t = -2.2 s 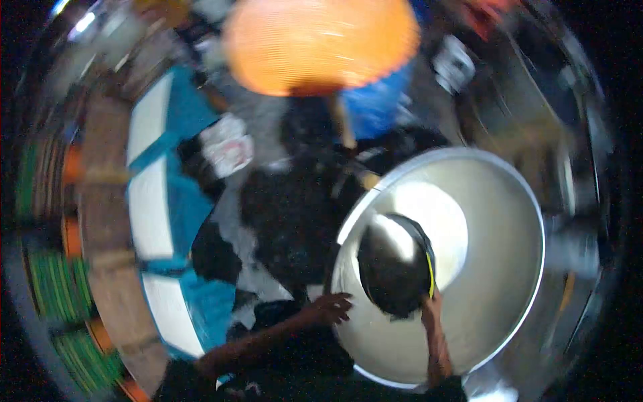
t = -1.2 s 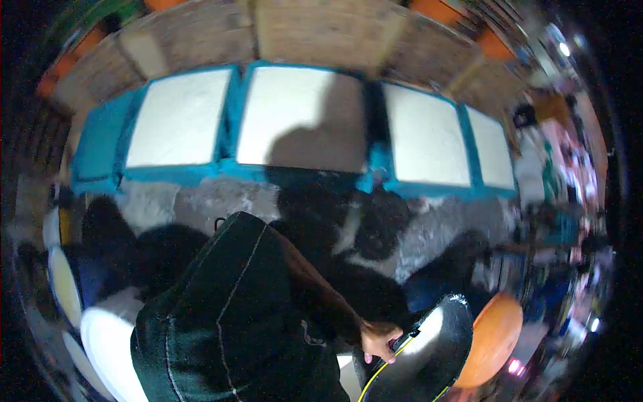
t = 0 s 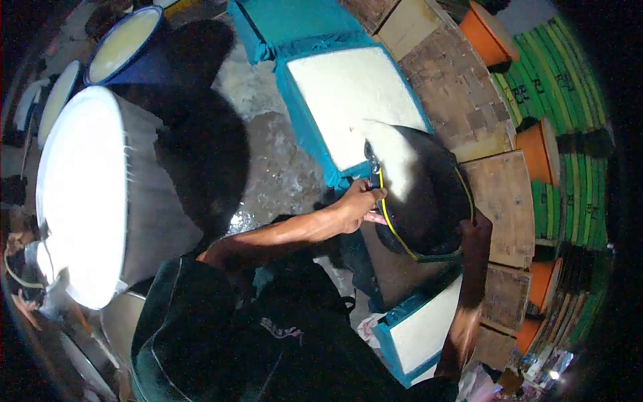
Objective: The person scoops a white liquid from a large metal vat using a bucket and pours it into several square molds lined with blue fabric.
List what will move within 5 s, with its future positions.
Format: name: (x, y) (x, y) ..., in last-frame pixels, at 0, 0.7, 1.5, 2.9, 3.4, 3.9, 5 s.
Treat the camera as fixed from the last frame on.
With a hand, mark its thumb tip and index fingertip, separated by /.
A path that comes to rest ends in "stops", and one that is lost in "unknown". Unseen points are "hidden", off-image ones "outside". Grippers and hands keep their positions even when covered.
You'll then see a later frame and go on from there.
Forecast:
black bucket with yellow handle: (420, 193) (439, 188) (458, 182) (446, 112) (441, 139) (422, 131) (446, 216)
left hand: (386, 187)/(384, 184) (408, 180)/(411, 177) (429, 164)/(433, 171) (412, 121)/(419, 122) (406, 149)/(412, 160) (386, 153)/(397, 165) (412, 203)/(414, 195)
right hand: (463, 219)/(460, 212) (480, 218)/(479, 202) (495, 202)/(499, 195) (481, 114)/(472, 98) (477, 136)/(473, 118) (458, 123)/(457, 92) (463, 274)/(467, 264)

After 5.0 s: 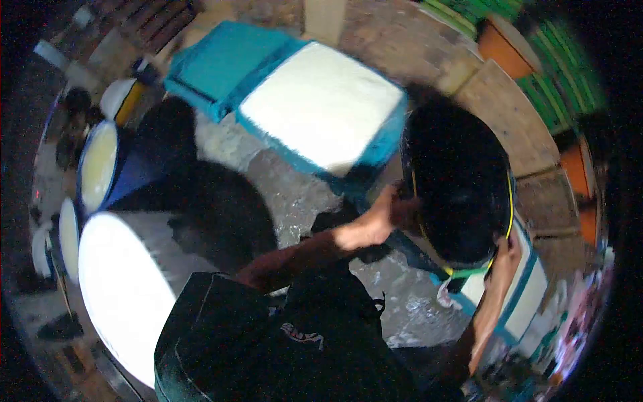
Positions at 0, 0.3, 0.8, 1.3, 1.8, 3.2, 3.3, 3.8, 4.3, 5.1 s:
black bucket with yellow handle: (458, 189) (449, 327) outside (253, 376) (279, 352) outside outside (414, 396) (443, 312) (475, 306)
left hand: (416, 197)/(417, 186) (431, 309)/(433, 299) (380, 305)/(378, 302) (344, 386)/(355, 381) (357, 366)/(368, 362) outside outside (403, 388)/(407, 377) (417, 306)/(415, 300) (456, 290)/(458, 290)
right hand: (500, 237)/(500, 222) (411, 368)/(412, 367) outside (238, 376)/(231, 384) (289, 341)/(289, 354) outside outside outside (454, 356)/(464, 351) (492, 339)/(500, 325)

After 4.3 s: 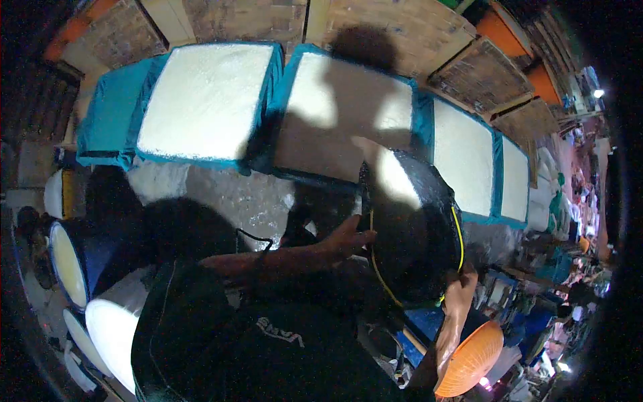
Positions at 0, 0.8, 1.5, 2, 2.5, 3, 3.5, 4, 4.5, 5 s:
black bucket with yellow handle: (412, 226) (447, 206) (460, 203) (447, 235) (439, 246) (426, 246) (418, 280) (378, 386) (308, 373) (272, 339)
left hand: (376, 232)/(375, 225) (416, 196)/(421, 195) (427, 191)/(433, 195) (413, 223)/(416, 232) (404, 241)/(406, 252) (386, 237)/(387, 248) (392, 280)/(388, 268) (397, 362)/(397, 356) (370, 344)/(377, 333) (369, 341)/(390, 330)
right hand: (450, 271)/(461, 260) (486, 238)/(489, 217) (497, 230)/(499, 212) (488, 264)/(492, 242) (476, 279)/(482, 259) (460, 278)/(471, 259) (416, 338)/(417, 333) outside (284, 376)/(285, 373) (268, 334)/(269, 346)

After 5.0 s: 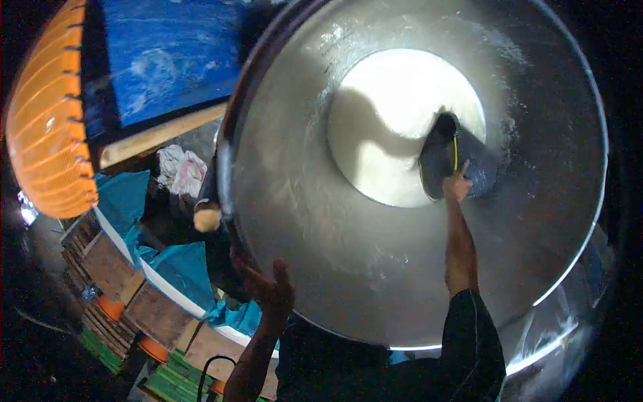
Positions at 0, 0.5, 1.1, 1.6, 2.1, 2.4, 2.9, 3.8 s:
black bucket with yellow handle: (454, 161) (387, 150) (402, 238) (390, 366) (150, 337) (136, 298) (119, 295) (101, 286)
left hand: (280, 257)/(234, 247) (281, 259)/(242, 251) (360, 250)/(356, 239) (318, 385)/(318, 357) (184, 357)/(185, 338) (169, 314)/(170, 303) (148, 314)/(144, 299) (126, 294)/(120, 280)
right hand: (449, 176)/(468, 158) (378, 165)/(386, 141) (452, 282)/(448, 276) (524, 379)/(541, 356) outside (97, 312)/(73, 284) (68, 285)/(66, 276) (65, 288)/(59, 283)

